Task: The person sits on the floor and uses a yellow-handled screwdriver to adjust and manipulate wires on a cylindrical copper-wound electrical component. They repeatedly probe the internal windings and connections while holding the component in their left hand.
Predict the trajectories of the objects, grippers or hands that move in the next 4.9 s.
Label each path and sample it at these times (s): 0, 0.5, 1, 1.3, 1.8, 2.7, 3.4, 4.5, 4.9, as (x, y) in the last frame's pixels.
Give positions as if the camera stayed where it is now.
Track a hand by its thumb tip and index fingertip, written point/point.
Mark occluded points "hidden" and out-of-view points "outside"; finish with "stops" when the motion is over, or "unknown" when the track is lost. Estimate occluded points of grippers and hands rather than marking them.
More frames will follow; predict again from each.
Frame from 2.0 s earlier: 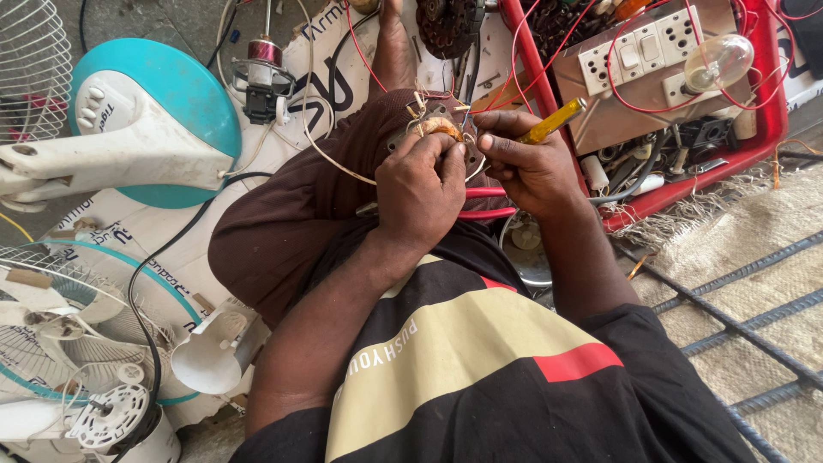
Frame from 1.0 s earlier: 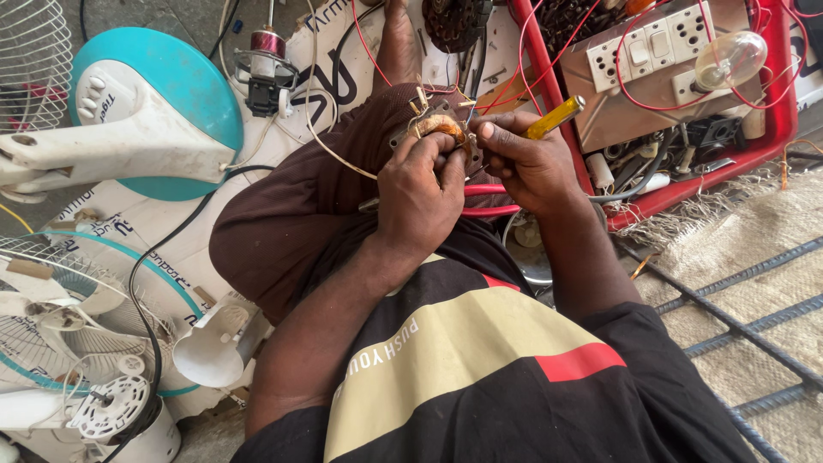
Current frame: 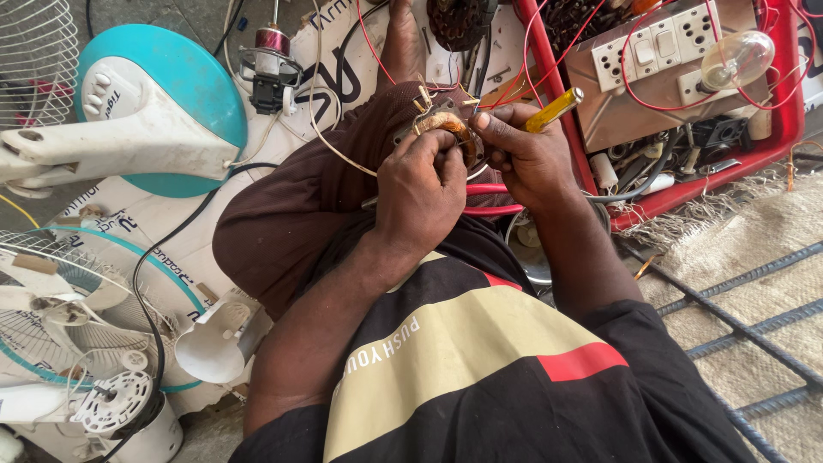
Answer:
yellow-handled screwdriver: (540, 118) (537, 119) (525, 144) (528, 139) (543, 110) (554, 96) (592, 84) (548, 114) (549, 104)
left hand: (457, 149)/(454, 145) (451, 141)/(452, 137) (446, 132)/(446, 128) (445, 131)/(443, 129) (448, 130)/(446, 127) (447, 132)/(443, 130) stops
right hand: (485, 118)/(488, 129) (480, 118)/(476, 122) (461, 155)/(467, 130) (466, 153)/(468, 131) (491, 111)/(481, 101) (507, 87)/(500, 90) (549, 63)/(543, 66) (494, 120)/(488, 109) (493, 103)/(490, 102)

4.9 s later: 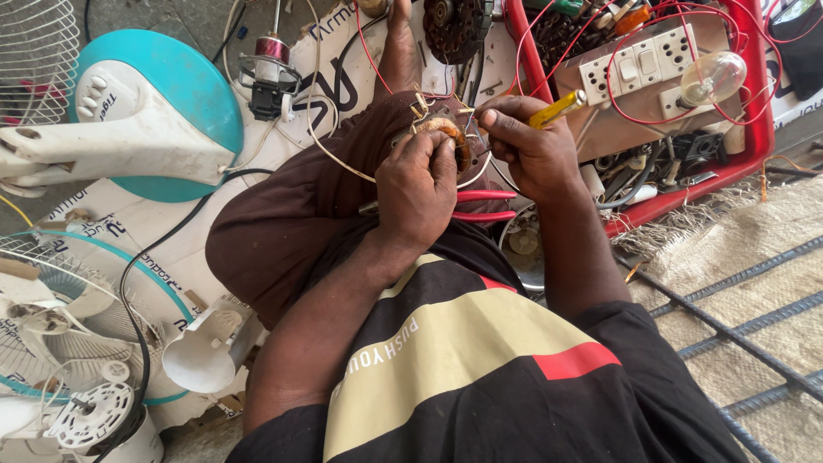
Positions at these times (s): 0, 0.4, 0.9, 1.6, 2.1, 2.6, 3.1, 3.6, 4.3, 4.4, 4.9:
yellow-handled screwdriver: (543, 117) (545, 111) (545, 111) (554, 127) (559, 123) (569, 122) (558, 118) (568, 109) (562, 114) (564, 115) (597, 109)
left hand: (449, 141)/(447, 143) (459, 148)/(455, 142) (464, 161)/(456, 152) (478, 117)/(477, 108) (496, 120)/(496, 111) (495, 113)/(496, 111) (497, 115)/(495, 110) (495, 119)/(494, 114) (496, 118)/(496, 115) (494, 120)/(494, 117) (494, 119)/(491, 120)
right hand: (490, 115)/(487, 114) (493, 109)/(490, 106) (494, 106)/(491, 103) (499, 120)/(497, 114) (510, 112)/(507, 108) (524, 108)/(511, 102) (507, 109)/(502, 107) (523, 98)/(515, 99) (512, 107)/(508, 105) (515, 106)/(511, 104) (552, 94)/(543, 91)

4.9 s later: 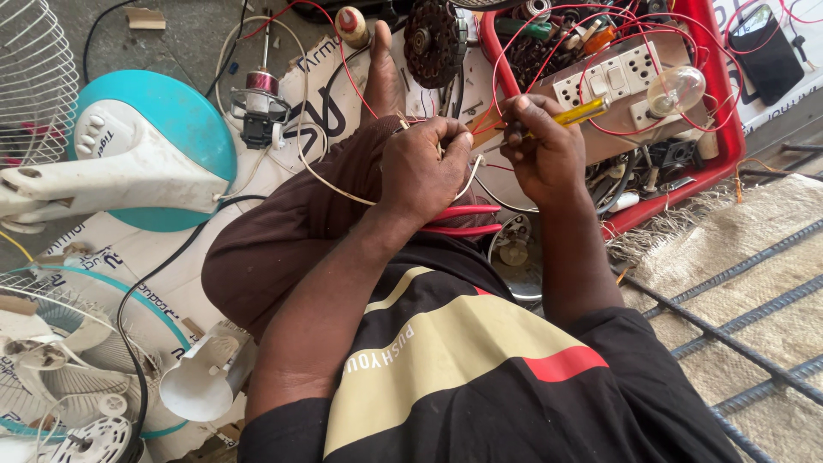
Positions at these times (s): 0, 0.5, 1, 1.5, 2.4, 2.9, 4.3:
yellow-handled screwdriver: (566, 118) (561, 126) (518, 126) (476, 145) (480, 144) (554, 117) (531, 130)
copper-wound motor stator: (437, 154) (436, 159) (425, 175) (425, 175) (425, 175) (425, 175) (420, 133)
short white wire piece: hidden hidden (272, 254) (223, 327) (230, 318) (337, 213) (386, 157)
left hand: (468, 133)/(466, 134) (464, 133)/(454, 112) (248, 236)/(245, 200) (200, 307)/(194, 291) (246, 302)/(239, 286) (371, 217)/(349, 185) (440, 167)/(416, 133)
right hand: (522, 107)/(514, 105) (515, 128)/(513, 106) (506, 149)/(507, 132) (476, 166)/(483, 154) (479, 163)/(484, 154) (536, 132)/(538, 116) (508, 142)/(512, 127)

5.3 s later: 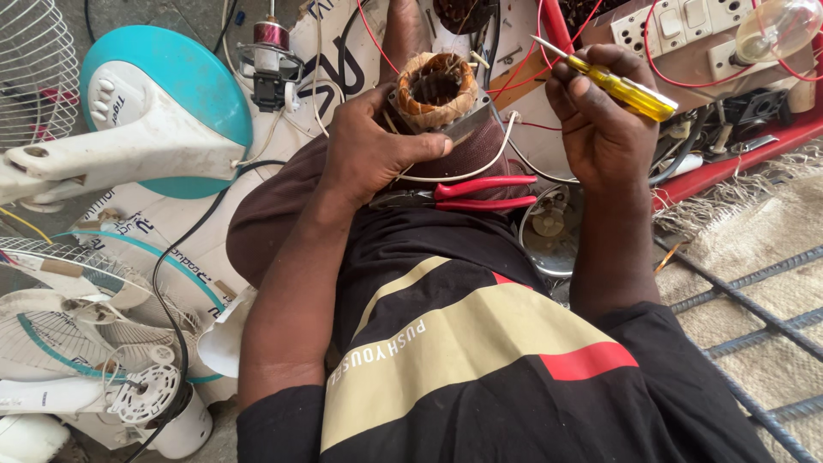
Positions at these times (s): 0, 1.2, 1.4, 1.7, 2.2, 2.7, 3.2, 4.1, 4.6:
yellow-handled screwdriver: (601, 77) (542, 117) (542, 119) (543, 121) (535, 112) (523, 110) (531, 107) (541, 80) (545, 78)
copper-wound motor stator: (437, 95) (467, 122) (468, 121) (468, 122) (464, 117) (453, 112) (457, 109) (456, 97) (455, 93)
left hand: (446, 143)/(431, 102) (464, 167)/(423, 92) (463, 169)/(421, 90) (466, 166)/(425, 94) (461, 164)/(416, 92) (453, 162)/(413, 89) (458, 158)/(417, 91) (466, 141)/(436, 84) (464, 141)/(439, 79)
right hand: (583, 83)/(601, 53) (531, 127)/(537, 101) (530, 132)/(538, 101) (530, 134)/(540, 103) (521, 129)/(527, 99) (503, 126)/(511, 95) (515, 118)/(522, 90) (525, 81)/(532, 62) (526, 80)/(533, 57)

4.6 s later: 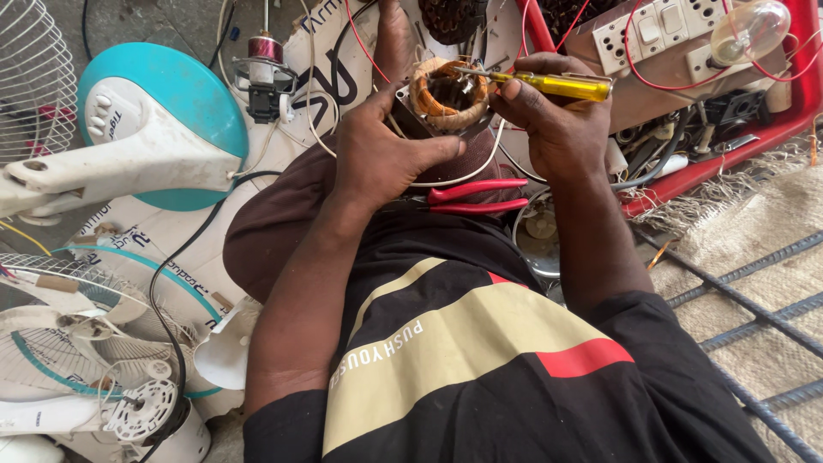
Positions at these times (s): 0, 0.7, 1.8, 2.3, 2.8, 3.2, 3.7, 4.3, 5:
yellow-handled screwdriver: (535, 81) (514, 97) (522, 96) (511, 104) (517, 90) (514, 92) (518, 92) (520, 88) (558, 73)
copper-wound motor stator: (447, 99) (445, 98) (444, 102) (439, 101) (440, 100) (441, 99) (445, 100) (445, 101) (429, 94)
left hand: (457, 145)/(431, 86) (459, 145)/(431, 88) (455, 149)/(427, 91) (452, 145)/(420, 89) (453, 146)/(418, 87) (455, 144)/(425, 84) (457, 143)/(428, 87) (457, 146)/(431, 89) (433, 138)/(422, 97)
right hand: (516, 84)/(522, 61) (486, 109)/(497, 84) (495, 105)/(501, 79) (482, 114)/(487, 89) (488, 99)/(499, 72) (485, 96)/(496, 75) (485, 94)/(500, 76) (487, 95)/(498, 72) (560, 68)/(557, 57)

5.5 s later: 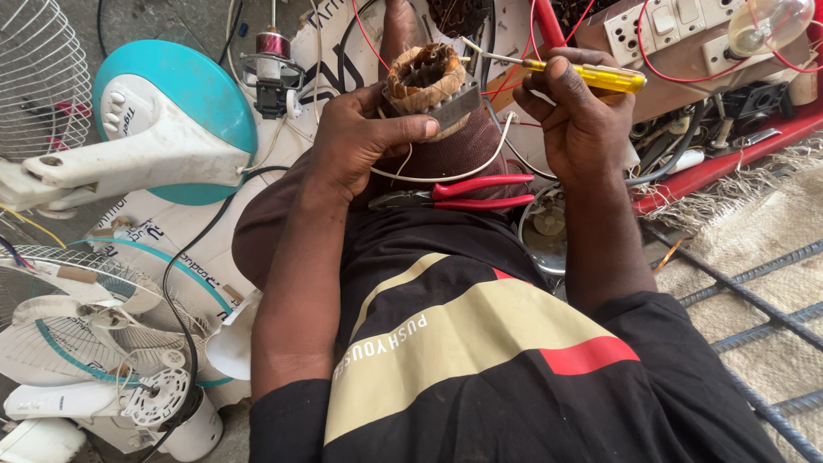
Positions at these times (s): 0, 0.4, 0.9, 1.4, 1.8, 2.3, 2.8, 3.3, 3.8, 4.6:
yellow-handled screwdriver: (563, 69) (579, 73) (563, 84) (544, 102) (536, 106) (518, 114) (514, 115) (526, 108) (558, 86) (672, 82)
copper-wound motor stator: (430, 89) (433, 99) (439, 111) (444, 125) (445, 126) (441, 129) (439, 126) (444, 116) (444, 109) (435, 132)
short white wire piece: (406, 156) (389, 129) (390, 131) hidden hidden hidden hidden hidden hidden (369, 160)
left hand: (427, 128)/(422, 99) (434, 150)/(422, 98) (444, 164)/(418, 91) (436, 170)/(405, 88) (438, 172)/(405, 89) (438, 175)/(408, 92) (438, 172)/(405, 90) (443, 165)/(407, 82) (445, 160)/(404, 81) (410, 186)/(366, 115)
right hand: (566, 65)/(562, 55) (583, 64)/(575, 57) (566, 78)/(563, 63) (529, 107)/(535, 84) (513, 115)/(522, 90) (489, 128)/(502, 105) (486, 128)/(499, 105) (495, 122)/(508, 98) (553, 84)/(557, 69) (630, 83)/(653, 55)

